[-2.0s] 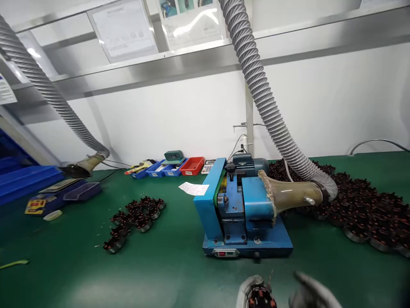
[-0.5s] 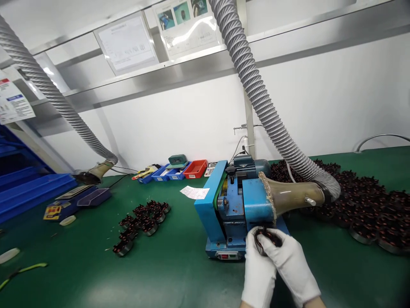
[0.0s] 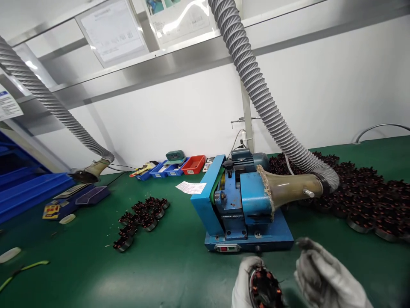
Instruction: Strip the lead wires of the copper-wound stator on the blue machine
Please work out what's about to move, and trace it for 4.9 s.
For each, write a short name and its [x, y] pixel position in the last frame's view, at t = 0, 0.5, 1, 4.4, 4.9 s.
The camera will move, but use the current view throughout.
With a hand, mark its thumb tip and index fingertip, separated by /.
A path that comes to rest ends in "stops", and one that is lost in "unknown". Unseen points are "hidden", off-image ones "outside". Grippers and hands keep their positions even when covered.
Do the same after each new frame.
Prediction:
black copper-wound stator: [263, 237] [261, 242] [259, 247] hidden [260, 242]
right hand: [306, 254]/[290, 245] [299, 235]/[294, 230] [259, 223]/[259, 228] [298, 236]/[294, 231] [258, 228]/[254, 226]

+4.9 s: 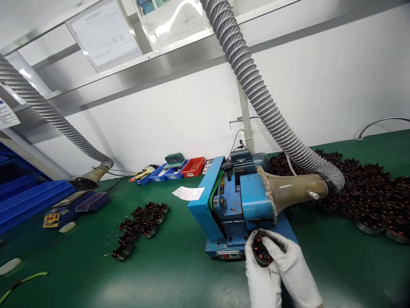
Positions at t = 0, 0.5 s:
right hand: [260, 235]/[256, 231] [263, 244]/[259, 238]

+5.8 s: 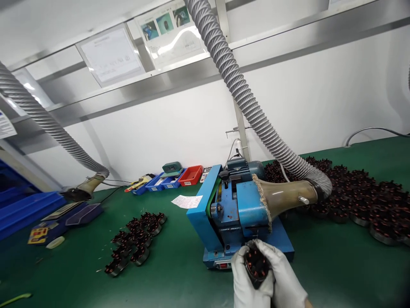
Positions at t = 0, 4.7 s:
black copper-wound stator: [257, 264] [259, 246]
left hand: [261, 266]/[246, 249] [264, 245]/[253, 233]
right hand: [257, 241]/[255, 245] [253, 235]/[252, 232]

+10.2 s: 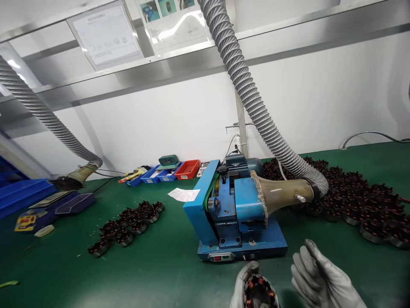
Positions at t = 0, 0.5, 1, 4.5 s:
right hand: [303, 255]/[297, 273] [289, 238]/[285, 233] [251, 233]/[249, 235] [256, 254]/[255, 247]

